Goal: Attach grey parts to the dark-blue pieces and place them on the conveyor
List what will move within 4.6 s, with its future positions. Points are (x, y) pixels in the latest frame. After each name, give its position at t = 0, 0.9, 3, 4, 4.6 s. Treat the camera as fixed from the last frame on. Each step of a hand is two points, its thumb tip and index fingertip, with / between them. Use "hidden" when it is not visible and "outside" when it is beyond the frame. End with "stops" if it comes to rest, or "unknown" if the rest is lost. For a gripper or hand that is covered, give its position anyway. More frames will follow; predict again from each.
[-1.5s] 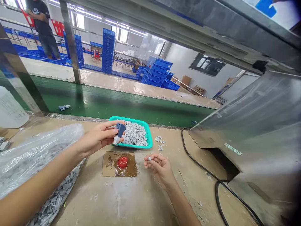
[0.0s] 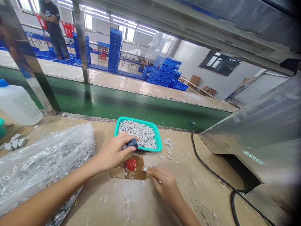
dark-blue piece with grey tip: (132, 144) (135, 155) (82, 110) stops
small grey part: (145, 169) (142, 155) hidden hidden hidden
dark-blue piece with grey tip: (192, 123) (192, 123) hidden (133, 129) (124, 128)
small grey part: hidden hidden hidden (162, 150) (148, 170)
left hand: (136, 148)/(141, 141) (143, 159)/(143, 155) (184, 116)/(184, 116) (133, 130)/(135, 127) (124, 132)/(128, 126)
right hand: (151, 172)/(143, 173) (146, 165)/(141, 160) (157, 144)/(150, 143) (163, 150)/(163, 150) (152, 171)/(148, 173)

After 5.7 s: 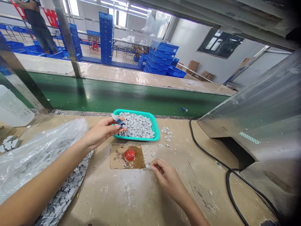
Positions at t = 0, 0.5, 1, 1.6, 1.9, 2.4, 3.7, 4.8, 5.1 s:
dark-blue piece with grey tip: (118, 121) (120, 121) (122, 125) (125, 129) (129, 136) (124, 136) (132, 142) (133, 137) (126, 132)
small grey part: (148, 166) (146, 166) (145, 167) (146, 166) (147, 162) (146, 161) (138, 143) (142, 137) (144, 142)
left hand: (121, 125)/(125, 119) (121, 126)/(126, 120) (125, 127)/(127, 126) (127, 132)/(129, 128) (131, 137)/(133, 131) (132, 134)/(129, 137) (135, 147)/(136, 145) (133, 141)/(137, 136) (130, 134)/(132, 133)
right hand: (153, 165)/(152, 170) (148, 161)/(146, 167) (150, 165)/(148, 166) (149, 167)/(148, 167) (149, 162)/(147, 164) (148, 161)/(146, 163) (139, 144)/(136, 143) (143, 139)/(143, 133) (145, 146)/(150, 137)

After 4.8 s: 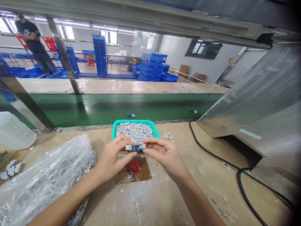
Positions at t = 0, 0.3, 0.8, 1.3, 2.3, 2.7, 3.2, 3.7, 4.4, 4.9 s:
dark-blue piece with grey tip: (134, 148) (127, 145) (126, 151) (133, 161) (133, 163) (139, 151) (108, 114) (93, 116) (119, 126) (121, 125)
small grey part: (143, 146) (146, 152) (143, 158) (147, 170) (148, 174) (161, 176) (177, 178) stops
left hand: (135, 152)/(138, 147) (131, 146)/(132, 145) (141, 160)/(134, 157) (146, 173)/(140, 169) (145, 177)/(139, 168) (148, 161)/(143, 156) (111, 120)/(112, 118) (96, 120)/(93, 120) (133, 123)/(127, 128) (133, 123)/(130, 127)
right hand: (144, 150)/(143, 143) (147, 156)/(150, 147) (142, 162)/(148, 157) (147, 176)/(152, 177) (148, 178)/(163, 185) (172, 161)/(174, 158) (197, 167)/(194, 163) (168, 145)/(166, 145) (150, 124)/(151, 132) (144, 127)/(140, 127)

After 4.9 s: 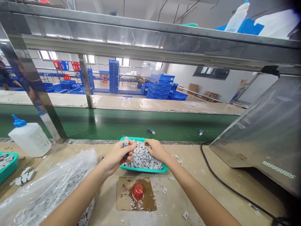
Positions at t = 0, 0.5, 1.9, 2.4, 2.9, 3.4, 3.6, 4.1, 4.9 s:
dark-blue piece with grey tip: (126, 144) (122, 159) (137, 169) (145, 180) (139, 170) (115, 147) (115, 149) (103, 130) (81, 138)
dark-blue piece with grey tip: (151, 131) (151, 131) (151, 131) (151, 131) (151, 131) (151, 131) (151, 131) (151, 131) (146, 216)
small grey part: hidden (138, 158) (152, 201) (157, 175) (144, 167) hidden hidden hidden hidden
left hand: (137, 144)/(134, 147) (139, 157)/(139, 157) (140, 169)/(142, 159) (147, 178)/(149, 172) (144, 167)/(144, 156) (115, 143)/(119, 139) (114, 145)/(118, 141) (105, 125)/(104, 124) outside
right hand: (148, 147)/(145, 146) (141, 156)/(139, 153) (159, 201)/(153, 204) (160, 180)/(158, 176) (145, 180)/(138, 170) (152, 150)/(146, 146) (148, 154)/(142, 149) (151, 152)/(148, 152) outside

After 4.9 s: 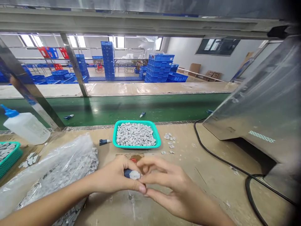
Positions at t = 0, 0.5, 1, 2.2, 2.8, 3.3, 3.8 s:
dark-blue piece with grey tip: (132, 174) (136, 189) (136, 183) (122, 153) (122, 162) (111, 143) (85, 109)
small grey part: hidden (145, 198) (147, 198) (146, 168) (132, 162) hidden hidden
left hand: (149, 194)/(142, 195) (152, 209)/(136, 204) (143, 178)/(141, 193) (128, 159)/(126, 152) (132, 169)/(128, 163) (116, 140)/(119, 134) (91, 112)/(87, 106)
right hand: (147, 187)/(139, 190) (152, 197)/(145, 206) (159, 196)/(150, 198) (155, 172)/(147, 172) (138, 162)/(132, 165) (128, 156)/(117, 152) (144, 133)/(144, 137)

